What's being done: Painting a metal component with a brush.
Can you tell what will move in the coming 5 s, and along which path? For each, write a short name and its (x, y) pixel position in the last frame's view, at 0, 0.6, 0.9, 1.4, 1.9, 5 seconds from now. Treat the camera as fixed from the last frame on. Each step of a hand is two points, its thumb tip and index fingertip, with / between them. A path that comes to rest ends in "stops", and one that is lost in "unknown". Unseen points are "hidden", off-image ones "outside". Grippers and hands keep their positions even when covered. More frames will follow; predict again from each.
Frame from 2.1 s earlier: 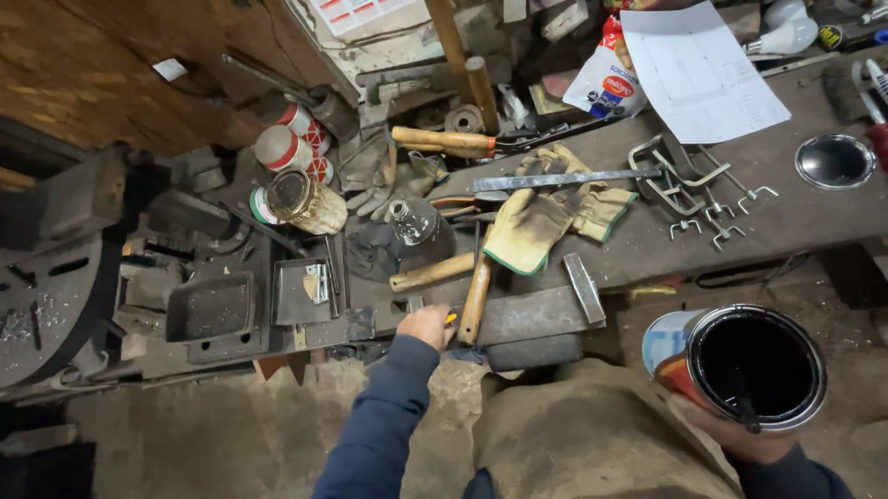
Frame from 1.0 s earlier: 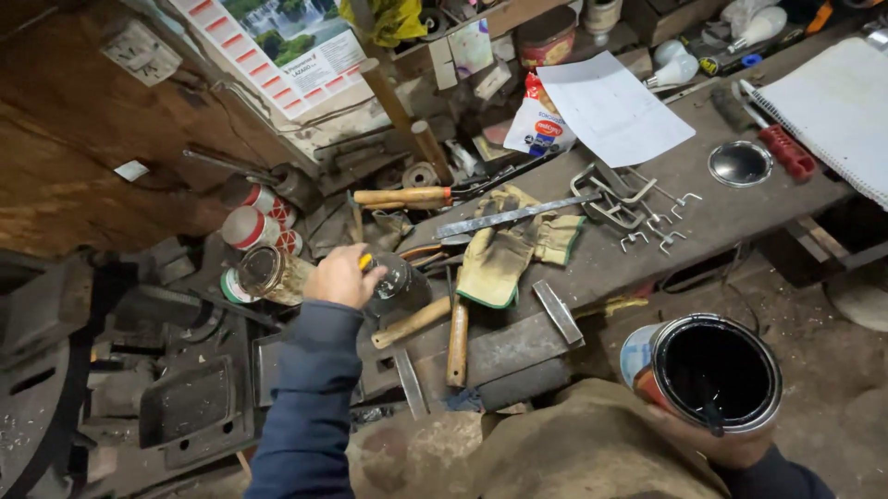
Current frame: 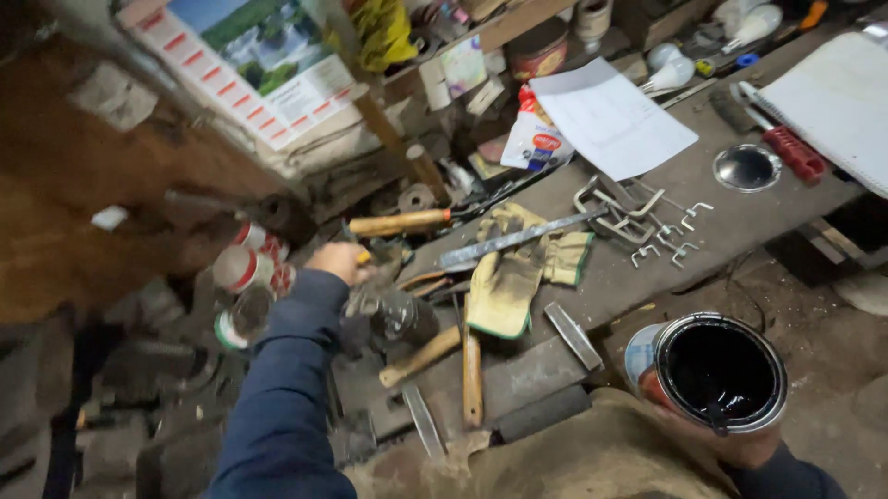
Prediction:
open can of black paint: (713, 373) (708, 384) (716, 392) (701, 395) (722, 406) hidden
yellow-handled paintbrush: (361, 256) (417, 284) (422, 274) (421, 290) (375, 233) outside
orange-and-black pliers: (430, 283) (430, 283) (430, 283) (435, 300) (398, 235) outside
left hand: (377, 272)/(363, 260) (426, 313)/(417, 283) (424, 294)/(413, 273) (419, 313)/(411, 280) (373, 262)/(356, 230) outside
right hand: (764, 389)/(738, 377) (762, 371)/(705, 349) (755, 398)/(718, 365) (657, 432)/(739, 365) (664, 433)/(763, 376) unknown

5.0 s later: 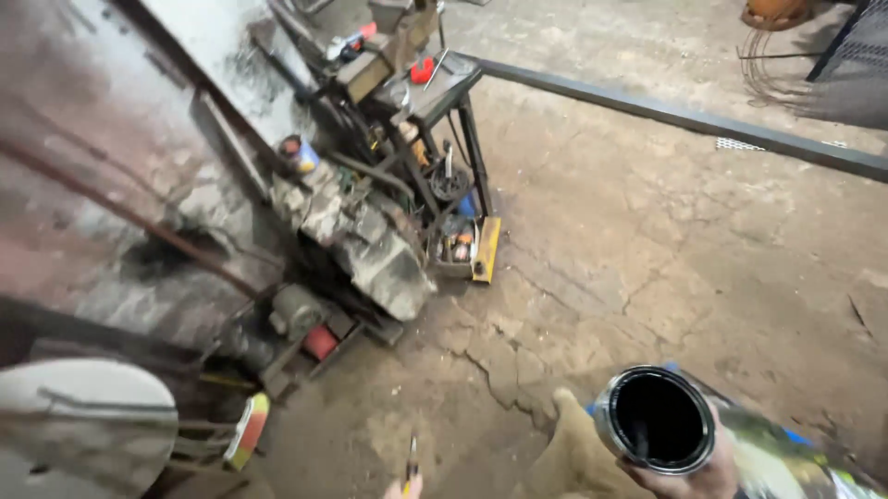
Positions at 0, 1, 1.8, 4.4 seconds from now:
open can of black paint: (656, 420) (624, 92) outside outside
yellow-handled paintbrush: (408, 485) (457, 204) (418, 66) outside
orange-and-black pliers: (412, 464) (453, 182) (415, 52) outside
left hand: (424, 459)/(410, 461) (470, 197)/(460, 209) (427, 60)/(398, 62) outside
right hand: (623, 454)/(646, 380) (630, 78)/(628, 85) outside outside

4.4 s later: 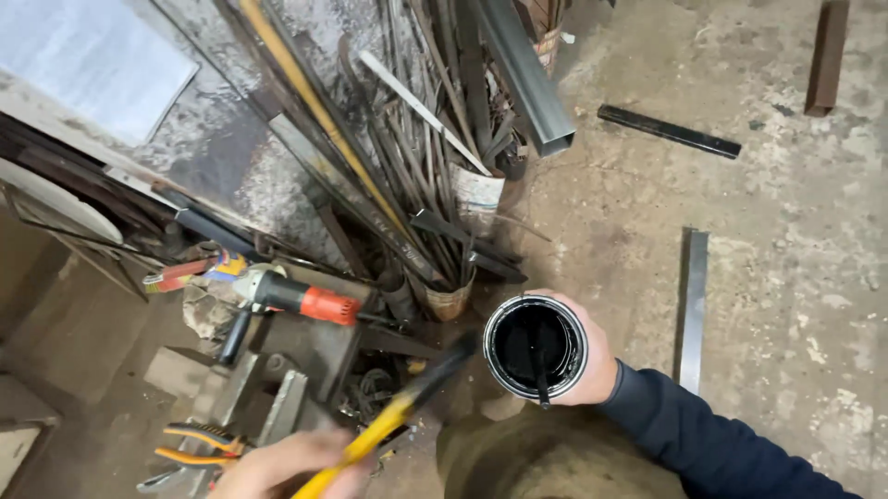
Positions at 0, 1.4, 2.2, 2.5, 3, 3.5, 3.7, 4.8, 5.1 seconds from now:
open can of black paint: (536, 347) (580, 355) (573, 339) (582, 332) (602, 321) (612, 315) (612, 315) (609, 300) (607, 291)
yellow-handled paintbrush: (382, 427) (577, 335) (461, 341) (469, 355) (385, 278) (401, 254) (446, 322) (448, 307) (467, 332)
left hand: (384, 457)/(353, 439) (588, 339)/(568, 326) (423, 336)/(436, 327) (419, 358)/(438, 351) (340, 294)/(364, 284) (402, 265)/(396, 255) (451, 329)/(443, 315) (460, 313)/(451, 293) (472, 335)/(466, 316)
right hand: (527, 393)/(540, 294) (546, 379)/(582, 303) (552, 383)/(586, 295) (557, 373)/(591, 286) (575, 366)/(608, 282) (587, 357)/(613, 284) (587, 355)/(613, 281) (581, 341)/(599, 273) (581, 338)/(594, 268)

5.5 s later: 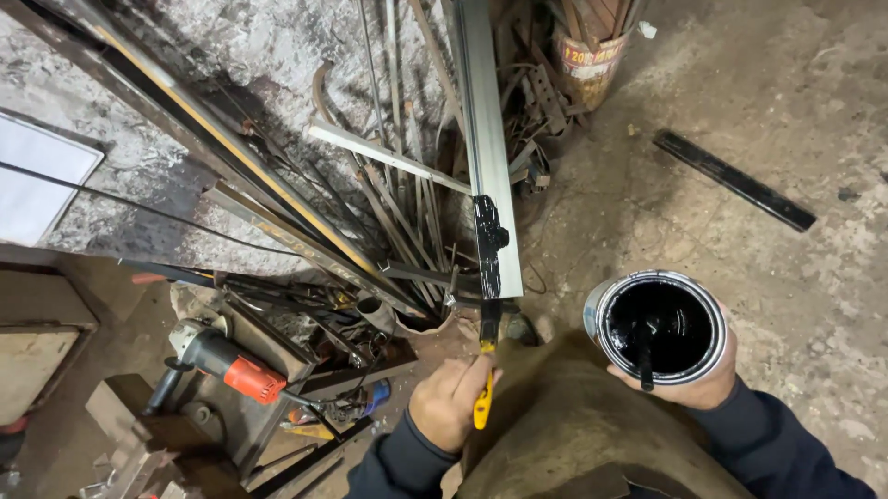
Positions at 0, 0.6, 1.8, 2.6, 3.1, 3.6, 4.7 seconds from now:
open can of black paint: (659, 327) (668, 339) (667, 326) (624, 342) (621, 342) (621, 338) (634, 332)
yellow-handled paintbrush: (487, 363) (458, 244) (508, 370) (596, 328) (594, 323) (581, 329) (462, 310)
left hand: (494, 370)/(489, 348) (460, 235)/(461, 243) (506, 381)/(509, 351) (609, 339)/(599, 314) (607, 335)/(600, 308) (597, 350)/(583, 319) (479, 310)/(465, 293)
right hand: (617, 370)/(652, 296) (623, 379)/(660, 304) (624, 365)/(660, 290) (597, 374)/(627, 296) (592, 369)/(624, 293) (589, 371)/(634, 290) (600, 378)/(651, 290)

